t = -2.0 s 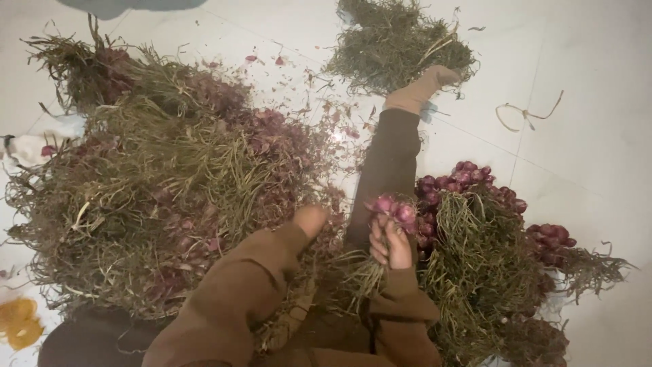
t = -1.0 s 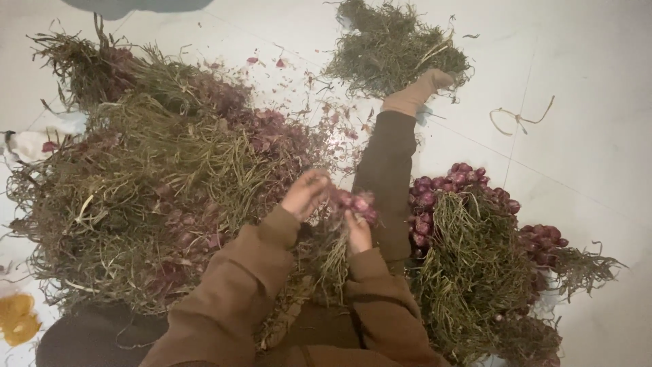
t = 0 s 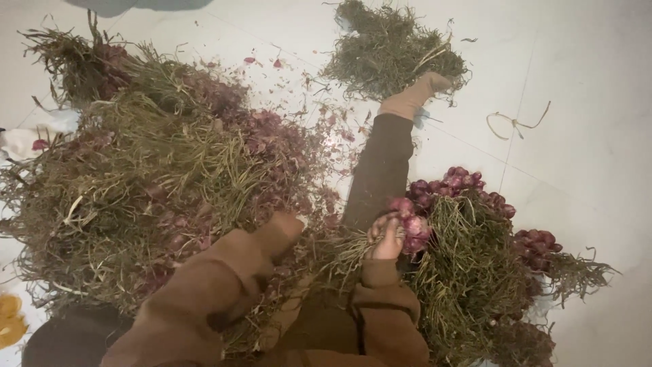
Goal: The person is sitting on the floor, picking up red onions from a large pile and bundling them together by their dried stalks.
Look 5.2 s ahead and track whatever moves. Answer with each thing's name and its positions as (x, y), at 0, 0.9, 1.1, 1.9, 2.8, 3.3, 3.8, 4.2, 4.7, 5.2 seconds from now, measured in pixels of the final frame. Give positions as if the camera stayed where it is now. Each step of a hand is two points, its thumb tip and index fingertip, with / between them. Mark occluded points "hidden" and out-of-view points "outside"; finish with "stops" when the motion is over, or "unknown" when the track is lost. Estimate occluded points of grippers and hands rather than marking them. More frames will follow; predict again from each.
bunch of red onions with stalks: (407, 226) (354, 213) (356, 214) (352, 210) (344, 216) (339, 210) (351, 207) (361, 205) (356, 206) (352, 201)
left hand: (297, 230)/(288, 239) (343, 202)/(351, 184) (352, 212)/(351, 202) (305, 246)/(316, 230) (270, 203)/(265, 197) (313, 187)/(305, 170) (337, 221)/(335, 220) (257, 232)/(258, 238) (296, 167)/(296, 162) (282, 163)/(294, 157)
right hand: (399, 214)/(387, 218) (343, 214)/(337, 223) (353, 213)/(341, 212) (367, 206)/(351, 203) (344, 213)/(339, 229) (338, 208)/(337, 227) (349, 211)/(337, 212) (360, 201)/(344, 206) (360, 202)/(342, 216) (346, 202)/(339, 215)

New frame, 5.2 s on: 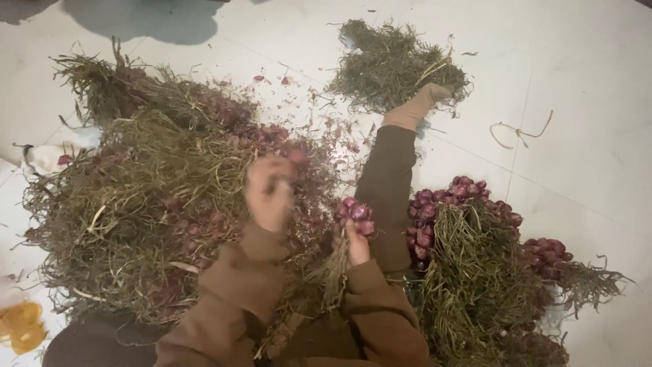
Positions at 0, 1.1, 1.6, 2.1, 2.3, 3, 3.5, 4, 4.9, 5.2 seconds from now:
bunch of red onions with stalks: (354, 217) (348, 223) (355, 220) (344, 226) (343, 224) (349, 223) (361, 220) (364, 220) (360, 220) (362, 227)
left hand: (287, 178)/(299, 172) (311, 178)/(310, 178) (319, 195)/(320, 184) (333, 214)/(334, 210) (329, 168)/(330, 163) (337, 196)/(348, 183) (327, 195)/(333, 191) (315, 189)/(319, 183) (350, 200)/(350, 181) (361, 216)/(369, 206)
right hand: (349, 218)/(342, 230) (345, 220)/(341, 235) (351, 219)/(346, 231) (323, 232)/(324, 242) (336, 229)/(331, 235) (350, 221)/(342, 239) (364, 221)/(355, 234) (370, 223)/(360, 220) (358, 223)/(351, 222) (356, 218)/(347, 229)

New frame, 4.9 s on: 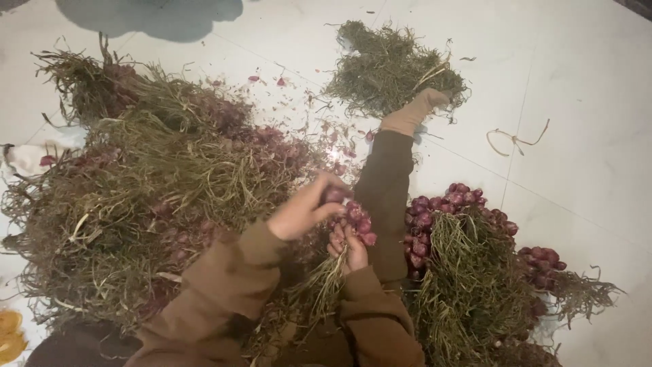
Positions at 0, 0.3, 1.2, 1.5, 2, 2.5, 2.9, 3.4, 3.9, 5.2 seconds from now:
bunch of red onions with stalks: (354, 222) (356, 230) (359, 220) (362, 220) (341, 227) (350, 224) (351, 221) (342, 225) (345, 225) (348, 221)
left hand: (343, 205)/(344, 184) (355, 219)/(363, 209) (270, 179)/(271, 160) (281, 227)/(281, 216) (282, 193)/(278, 191) (337, 226)/(329, 235) (315, 218)/(314, 204) (320, 195)/(320, 192) (325, 213)/(327, 211) (308, 189)/(307, 179)
right hand: (352, 226)/(345, 225) (349, 221)/(341, 232) (355, 213)/(356, 220) (364, 219)/(353, 225) (337, 227)/(329, 233) (339, 222)/(337, 229) (338, 225)/(340, 222) (331, 228)/(327, 233) (336, 223)/(329, 239) (339, 223)/(336, 236)

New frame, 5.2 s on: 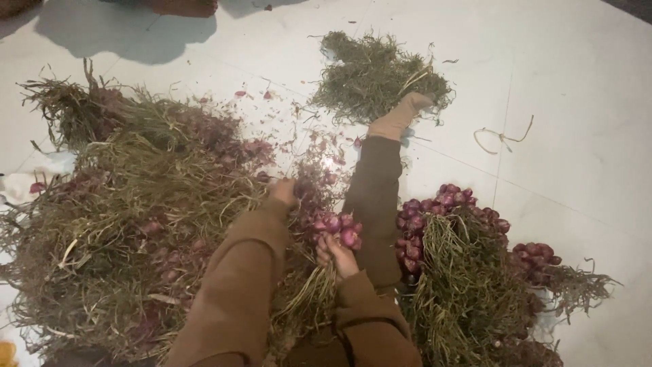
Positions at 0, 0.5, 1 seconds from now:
left hand: (299, 199)/(298, 189) (334, 216)/(337, 200) (301, 266)/(300, 266)

